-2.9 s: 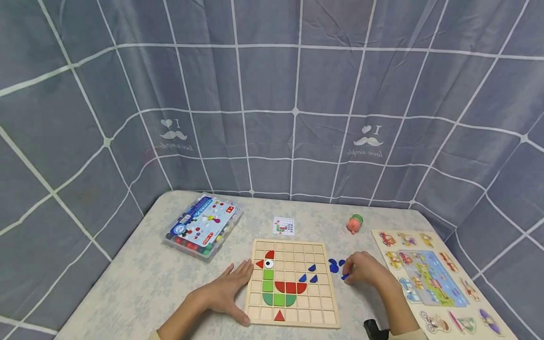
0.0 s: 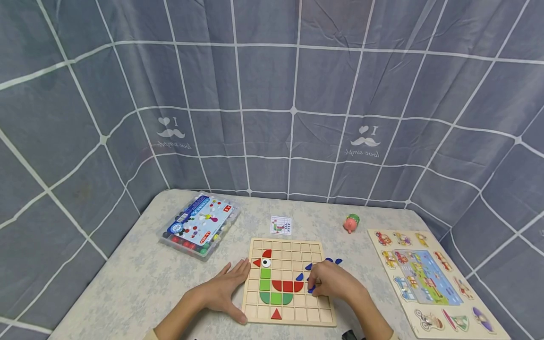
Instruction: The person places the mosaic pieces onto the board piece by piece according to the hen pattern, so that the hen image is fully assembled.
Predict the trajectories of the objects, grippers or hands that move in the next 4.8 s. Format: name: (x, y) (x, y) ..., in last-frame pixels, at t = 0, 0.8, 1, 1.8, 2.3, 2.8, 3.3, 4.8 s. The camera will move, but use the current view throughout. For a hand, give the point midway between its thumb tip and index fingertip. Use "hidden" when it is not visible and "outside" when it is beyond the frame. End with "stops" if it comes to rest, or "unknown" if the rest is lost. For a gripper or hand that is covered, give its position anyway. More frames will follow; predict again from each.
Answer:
blue half-round mosaic piece: (329, 267) (329, 267) (329, 267) (329, 267) (329, 267) (329, 267) (328, 266) (316, 267)
right hand: (308, 294) (332, 272) (331, 274) (330, 273) (331, 277) (333, 278) (328, 270) (318, 271)

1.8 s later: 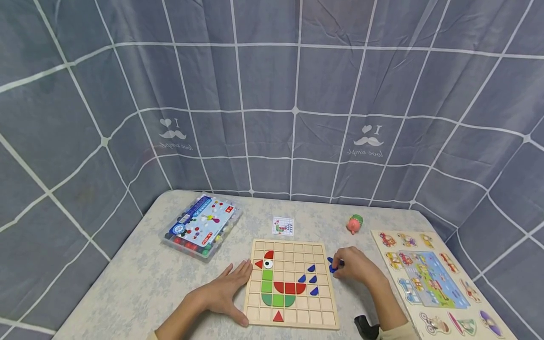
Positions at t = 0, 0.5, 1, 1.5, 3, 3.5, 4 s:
blue half-round mosaic piece: (332, 268) (332, 268) (332, 268) (331, 267) (319, 268) stops
right hand: (333, 275) (334, 279) (336, 280) (330, 271) (321, 272) (330, 268) (331, 273)

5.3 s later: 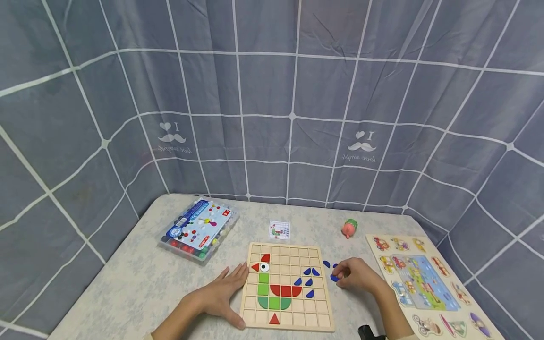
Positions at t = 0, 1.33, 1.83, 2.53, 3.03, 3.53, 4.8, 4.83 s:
blue half-round mosaic piece: (335, 278) (318, 282) stops
blue half-round mosaic piece: (335, 265) hidden hidden (337, 266) (338, 269) (341, 272) stops
right hand: (333, 283) (317, 286) (314, 286) (335, 271) (337, 273) (339, 276) (339, 280) (339, 280)

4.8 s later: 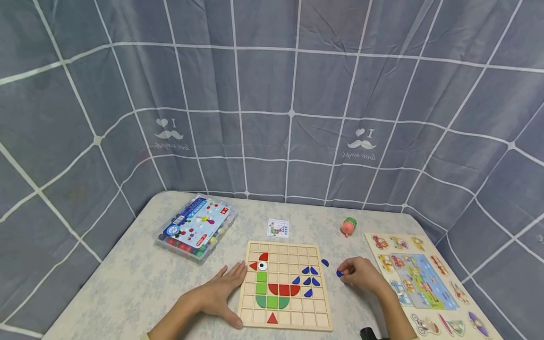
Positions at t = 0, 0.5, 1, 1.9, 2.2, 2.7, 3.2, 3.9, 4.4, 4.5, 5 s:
blue half-round mosaic piece: (340, 274) (325, 290) (317, 293) stops
blue half-round mosaic piece: (325, 263) (325, 263) (325, 263) (325, 263) (325, 263) (326, 263) (329, 259) (337, 267) (336, 267) (336, 267) (341, 279)
right hand: (338, 279) (324, 294) (316, 298) (318, 295) (324, 277) (323, 269) (327, 260) (335, 271) (337, 272) (337, 272) (341, 285)

